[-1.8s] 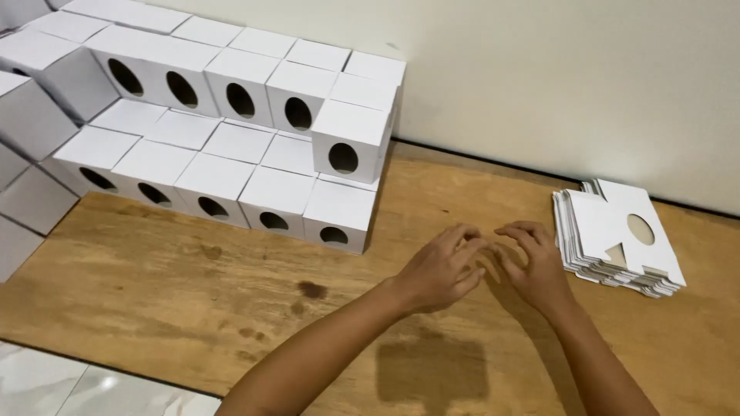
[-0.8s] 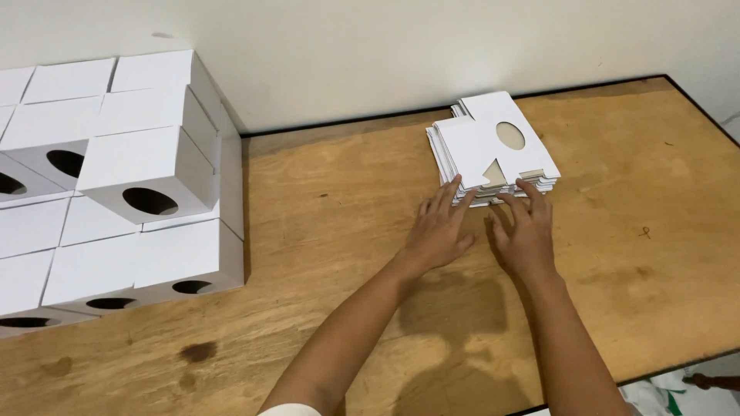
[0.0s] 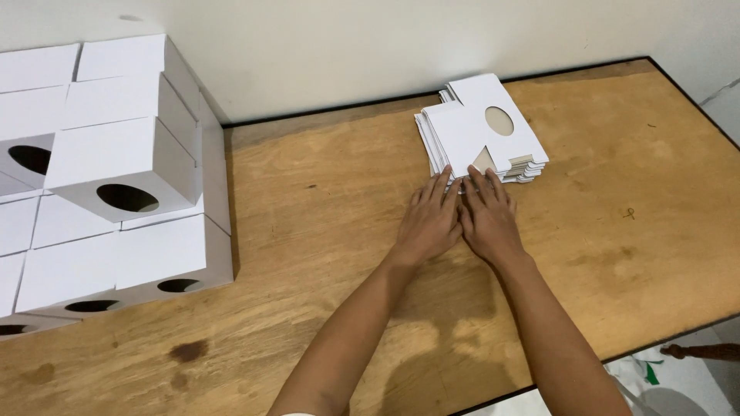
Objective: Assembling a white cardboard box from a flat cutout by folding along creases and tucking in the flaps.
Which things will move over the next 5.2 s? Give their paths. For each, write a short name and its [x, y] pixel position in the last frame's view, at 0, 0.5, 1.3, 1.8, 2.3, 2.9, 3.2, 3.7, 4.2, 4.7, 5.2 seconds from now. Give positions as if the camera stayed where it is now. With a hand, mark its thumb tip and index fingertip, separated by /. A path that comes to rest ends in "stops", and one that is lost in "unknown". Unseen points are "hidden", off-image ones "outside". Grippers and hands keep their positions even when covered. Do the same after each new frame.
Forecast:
white cardboard box cutout with oval window: [484, 126] [484, 126] [484, 126] [483, 130] [480, 116] [426, 159] [338, 220] [317, 241] [334, 257] [301, 243] [299, 236]
left hand: [457, 228]/[458, 181] [456, 226]/[457, 181] [458, 224]/[455, 190] [459, 224]/[456, 182] [474, 215]/[456, 176] [355, 176]/[374, 154] [340, 241]/[349, 217] [307, 265]/[308, 243] [323, 273]/[321, 250] [295, 257]/[313, 243] [313, 271]/[314, 240]
right hand: [463, 209]/[463, 182] [464, 208]/[461, 179] [462, 207]/[454, 185] [473, 182]/[470, 168] [516, 134]/[507, 134] [492, 184]/[508, 193] [381, 278]/[391, 246] [377, 266]/[391, 222] [365, 271]/[376, 236] [352, 279]/[358, 262] [352, 281]/[354, 257]

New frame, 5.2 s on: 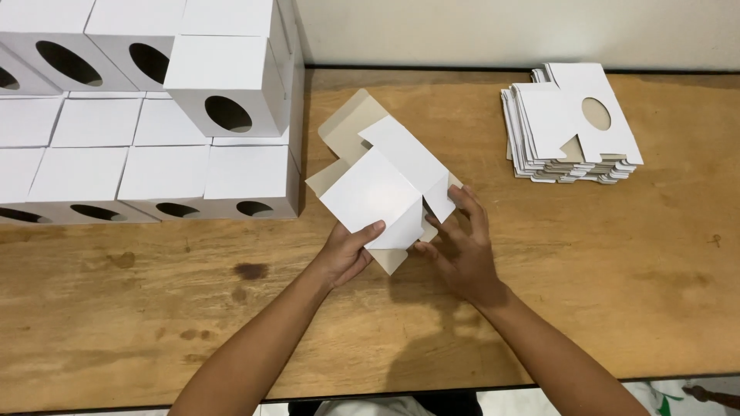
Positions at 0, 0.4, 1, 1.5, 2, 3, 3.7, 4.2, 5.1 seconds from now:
white cardboard box cutout with oval window: [384, 185] [389, 185] [403, 178] [413, 190] [489, 163] [398, 191] [395, 192] [397, 194] [397, 200]
left hand: [382, 224]/[384, 195] [403, 263]/[390, 196] [388, 225]/[378, 194] [382, 225]/[388, 208] [388, 224]/[355, 191] [384, 226]/[386, 228] [392, 235]/[390, 239] [386, 231]/[390, 247] [394, 237]/[392, 249]
right hand: [418, 241]/[427, 218] [429, 231]/[434, 231] [420, 241]/[434, 246] [447, 217]/[481, 189] [500, 219]/[521, 221] [440, 229]/[428, 234] [425, 234]/[419, 237] [418, 243]/[417, 247] [417, 248]/[409, 249]

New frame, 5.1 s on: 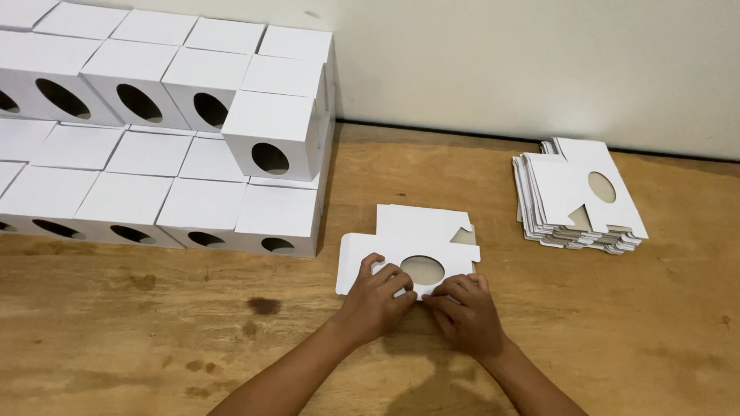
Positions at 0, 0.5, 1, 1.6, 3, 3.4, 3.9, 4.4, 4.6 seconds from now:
white cardboard box cutout with oval window: [417, 251] [417, 252] [417, 251] [418, 249] [430, 273] [429, 278] [462, 246] [440, 248] [434, 250]
left hand: [409, 286]/[407, 298] [399, 292]/[400, 307] [410, 292]/[406, 298] [404, 293]/[407, 292] [392, 281]/[386, 288] [384, 290]/[395, 288] [404, 282]/[407, 275] [428, 304]/[417, 295] [410, 285]/[412, 289]
right hand: [431, 299]/[423, 300] [429, 303]/[423, 304] [433, 300]/[424, 301] [438, 302]/[424, 296] [472, 263]/[481, 239] [465, 267]/[481, 246] [509, 265]/[534, 253] [445, 293]/[444, 297] [440, 293]/[440, 297]

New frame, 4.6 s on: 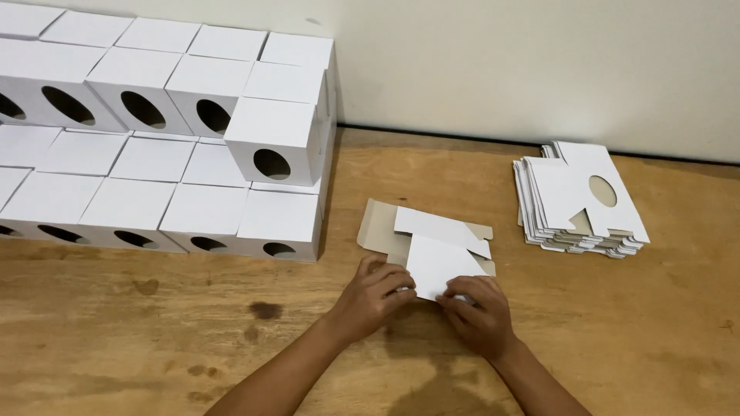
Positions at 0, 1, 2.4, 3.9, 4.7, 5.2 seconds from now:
white cardboard box cutout with oval window: [435, 254] [425, 252] [416, 251] [423, 246] [427, 239] [441, 246]
left hand: [411, 289]/[413, 293] [403, 298]/[404, 304] [418, 305]/[413, 302] [404, 290]/[406, 289] [413, 286]/[416, 275] [390, 275]/[390, 292]
right hand: [441, 297]/[441, 301] [430, 308]/[429, 303] [433, 307]/[426, 304] [442, 300]/[435, 294] [470, 273]/[472, 270] [492, 268]/[502, 257]

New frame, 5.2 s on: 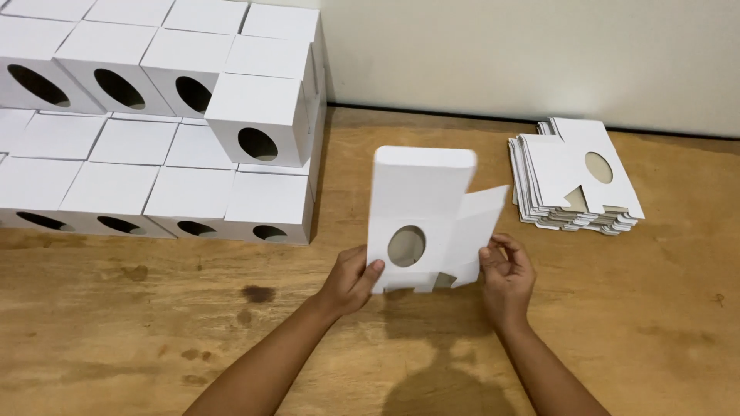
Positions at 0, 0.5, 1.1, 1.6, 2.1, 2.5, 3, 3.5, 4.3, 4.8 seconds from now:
white cardboard box cutout with oval window: [434, 229] [415, 246] [410, 257] [419, 242] [420, 245] [454, 224] [435, 226] [430, 223] [417, 229] [416, 231]
left hand: [382, 259]/[383, 275] [363, 236]/[368, 271] [359, 232]/[352, 266] [381, 254]/[373, 257] [384, 249]/[377, 236] [426, 313]/[423, 273] [404, 282]/[405, 269] [384, 262]/[397, 261] [404, 269]/[392, 270] [393, 266]/[399, 275]
right hand: [486, 249]/[495, 238] [472, 251]/[478, 232] [466, 255]/[466, 238] [450, 282]/[445, 238] [467, 254]/[462, 253] [454, 262]/[450, 257] [462, 262]/[496, 291] [464, 261]/[484, 247] [445, 272]/[439, 269] [450, 276]/[432, 275]

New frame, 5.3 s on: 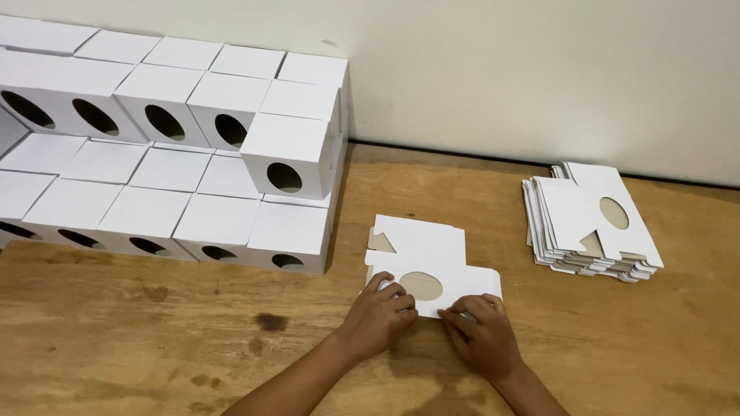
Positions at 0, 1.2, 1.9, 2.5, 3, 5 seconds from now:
white cardboard box cutout with oval window: [429, 268] [429, 268] [428, 268] [431, 269] [429, 272] [432, 313]
left hand: [398, 306]/[408, 317] [406, 312]/[409, 310] [400, 307]/[404, 311] [413, 311]/[414, 310] [411, 316]/[408, 314] [418, 327]/[424, 296]
right hand: [446, 317]/[439, 314] [444, 318]/[441, 319] [447, 316]/[443, 314] [444, 317]/[440, 311] [435, 321]/[433, 315] outside/[400, 350]

